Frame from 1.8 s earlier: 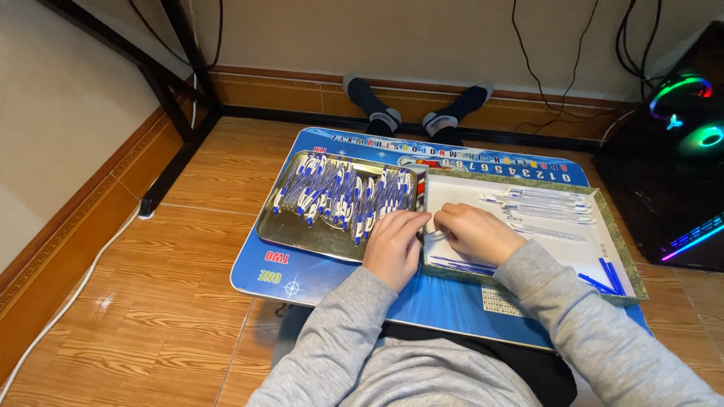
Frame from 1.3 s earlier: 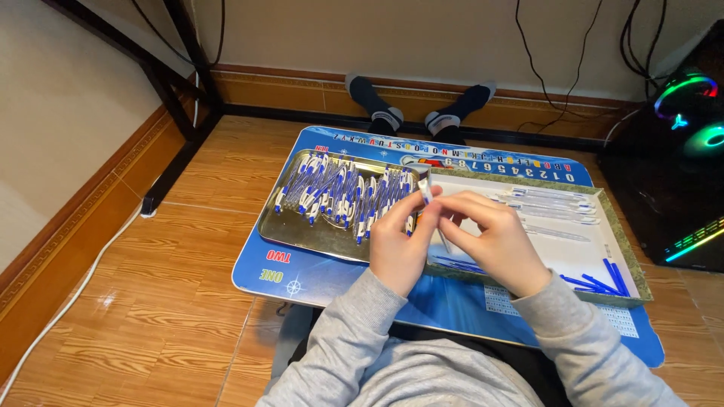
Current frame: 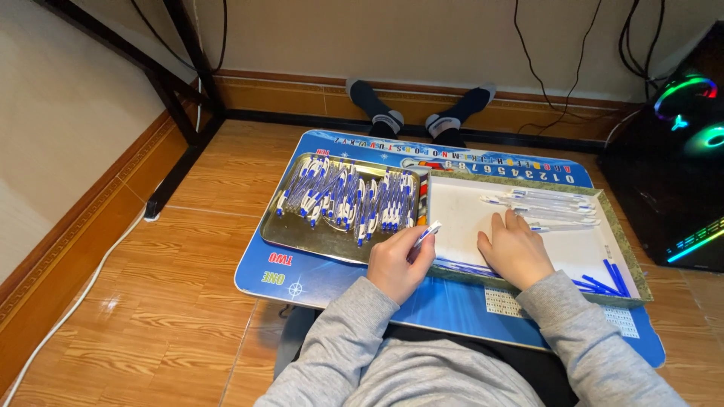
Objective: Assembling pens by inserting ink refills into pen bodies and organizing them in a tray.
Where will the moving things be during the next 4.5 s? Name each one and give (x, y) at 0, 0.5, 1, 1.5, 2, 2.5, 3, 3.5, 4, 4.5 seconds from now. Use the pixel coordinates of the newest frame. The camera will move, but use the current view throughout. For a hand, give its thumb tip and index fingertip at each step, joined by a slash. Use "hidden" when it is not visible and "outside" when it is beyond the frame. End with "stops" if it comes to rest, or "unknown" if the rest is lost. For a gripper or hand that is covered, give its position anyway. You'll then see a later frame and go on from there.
clear pen barrel with white clip: (422, 239) (424, 241) hidden hidden hidden hidden (424, 253) (435, 235) (434, 236) (428, 246)
small metal spring: hidden hidden hidden hidden hidden hidden (475, 212) (454, 221) (459, 221) hidden
left hand: (432, 237)/(431, 230) (432, 242)/(432, 234) (420, 236)/(437, 218) (425, 242)/(440, 225) (427, 243)/(441, 226) (431, 247)/(443, 232) (436, 245)/(442, 236) (451, 230)/(451, 223) (453, 230)/(454, 221) (440, 237)/(437, 233)
right hand: (480, 229)/(497, 215) (489, 222)/(502, 215) (498, 224)/(495, 217) (484, 223)/(486, 208) (481, 224)/(489, 210) (485, 218)/(490, 219) (472, 216)/(464, 207) (461, 222)/(456, 213) (468, 220)/(456, 210) (476, 275)/(472, 258)

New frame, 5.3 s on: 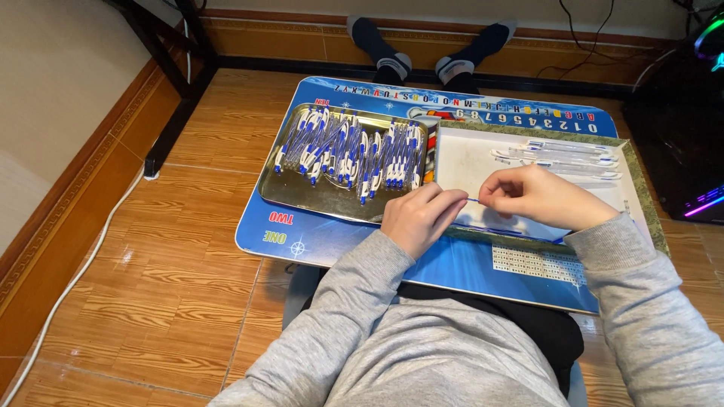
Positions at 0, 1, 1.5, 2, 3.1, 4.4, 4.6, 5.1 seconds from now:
thin blue ink refill: (493, 203) (482, 191) hidden hidden hidden hidden hidden hidden
blue pen plunger: hidden hidden hidden (626, 247) (476, 190) (475, 180) (472, 182) (469, 187)
right hand: (487, 205)/(484, 206) (508, 210)/(487, 180) (612, 238)/(614, 228) (607, 246)/(614, 245) (487, 186)/(476, 179) (480, 182)/(478, 165) (481, 182)/(481, 166) (487, 182)/(478, 177)

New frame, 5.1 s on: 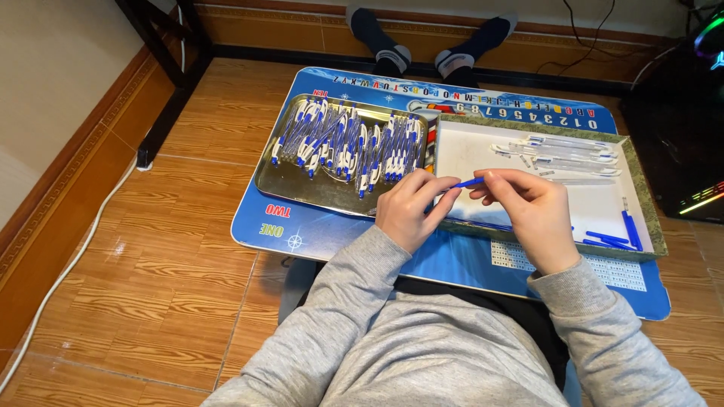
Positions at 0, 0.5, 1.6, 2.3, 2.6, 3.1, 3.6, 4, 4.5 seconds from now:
clear pen barrel with white clip: (436, 198) (450, 187) hidden hidden hidden hidden hidden hidden hidden
clear pen barrel with white clip: (580, 175) (580, 175) (580, 175) (580, 175) (580, 175) (575, 191) (484, 181) (449, 206) (449, 200)
left hand: (455, 191)/(456, 182) (461, 185)/(460, 175) (397, 155)/(400, 147) (428, 186)/(434, 180) (430, 189)/(434, 180) (432, 192)/(437, 181) (471, 189)/(469, 154) (459, 193)/(460, 187) (447, 201)/(452, 194)
right hand: (487, 178)/(478, 173) (475, 193)/(461, 187) unknown

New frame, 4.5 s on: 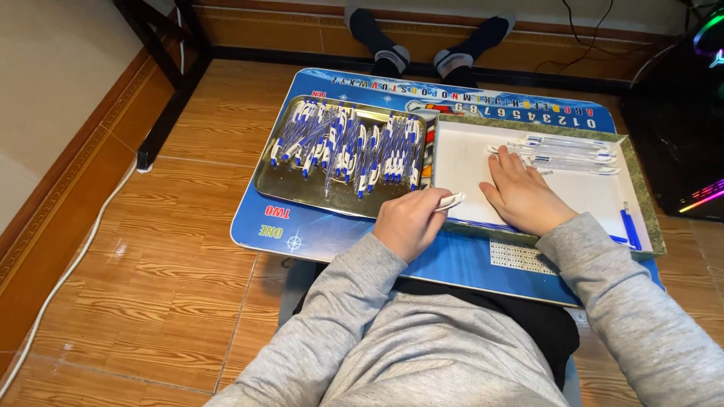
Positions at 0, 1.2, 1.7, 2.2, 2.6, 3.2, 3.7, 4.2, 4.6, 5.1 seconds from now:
small metal spring: hidden hidden (544, 179) (543, 180) (481, 188) (459, 199) hidden hidden hidden hidden
left hand: (442, 204)/(447, 197) (438, 208)/(445, 196) (443, 207)/(447, 196) (455, 203)/(455, 188) (454, 201)/(461, 185) (455, 204)/(450, 196) (453, 203)/(447, 194) (456, 207)/(449, 197) stops
right hand: (483, 183)/(492, 158) (523, 192)/(541, 169) (541, 182)/(545, 175) (544, 191)/(546, 180) (493, 186)/(486, 172) (466, 196)/(471, 166) (496, 211)/(494, 191) (588, 248)/(589, 242) (577, 234)/(579, 229) (495, 228)/(496, 232)

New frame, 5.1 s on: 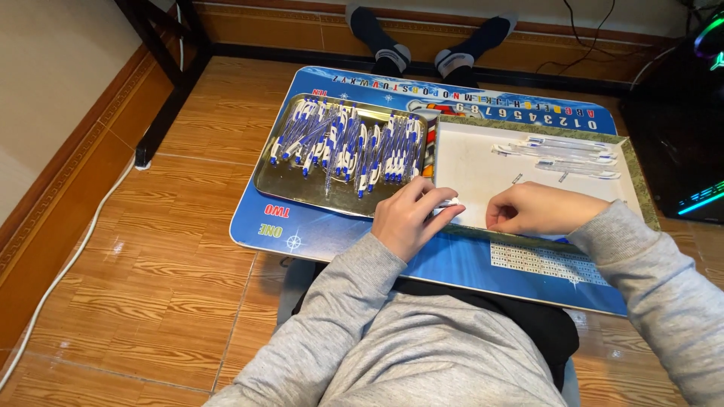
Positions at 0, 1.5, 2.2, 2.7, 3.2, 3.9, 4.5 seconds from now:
clear pen barrel with white clip: (442, 205) (441, 211) (444, 206) (441, 197) (440, 202) (439, 202) (424, 205)
thin blue ink refill: (498, 232) (493, 207) (488, 201) hidden hidden hidden hidden
blue pen plunger: hidden hidden hidden hidden (600, 227) (482, 198) (475, 197)
left hand: (458, 207)/(450, 194) (456, 206)/(457, 200) (459, 208)/(454, 195) (448, 195)/(446, 187) (452, 201)/(448, 192) stops
right hand: (495, 229)/(496, 232) (494, 207)/(486, 207) (503, 162)/(482, 170) (574, 223)/(587, 209) (602, 234)/(610, 228) (468, 201)/(462, 188) (470, 199)/(466, 194)

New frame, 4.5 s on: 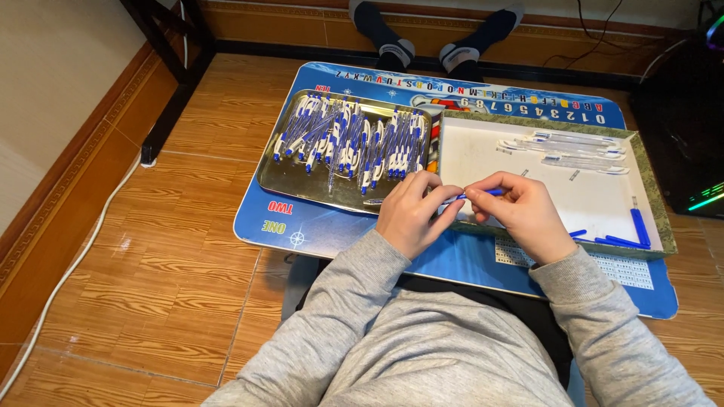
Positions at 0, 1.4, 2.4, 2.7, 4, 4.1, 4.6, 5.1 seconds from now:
clear pen barrel with white clip: (428, 201) (430, 195) (427, 185) hidden (323, 119) (328, 131) hidden hidden
left hand: (457, 199)/(456, 191) (455, 196)/(447, 179) (431, 186)/(462, 161) (438, 191)/(469, 179) (338, 116)/(336, 112) (337, 133)/(336, 131) (358, 152)/(355, 147) (433, 197)/(438, 185)
right hand: (474, 195)/(470, 190) (467, 215)/(443, 171) (475, 203)/(461, 197) (476, 203)/(463, 198) (479, 204)/(464, 199) (478, 205)/(463, 201) (482, 203)/(466, 194) (561, 181)/(567, 154)

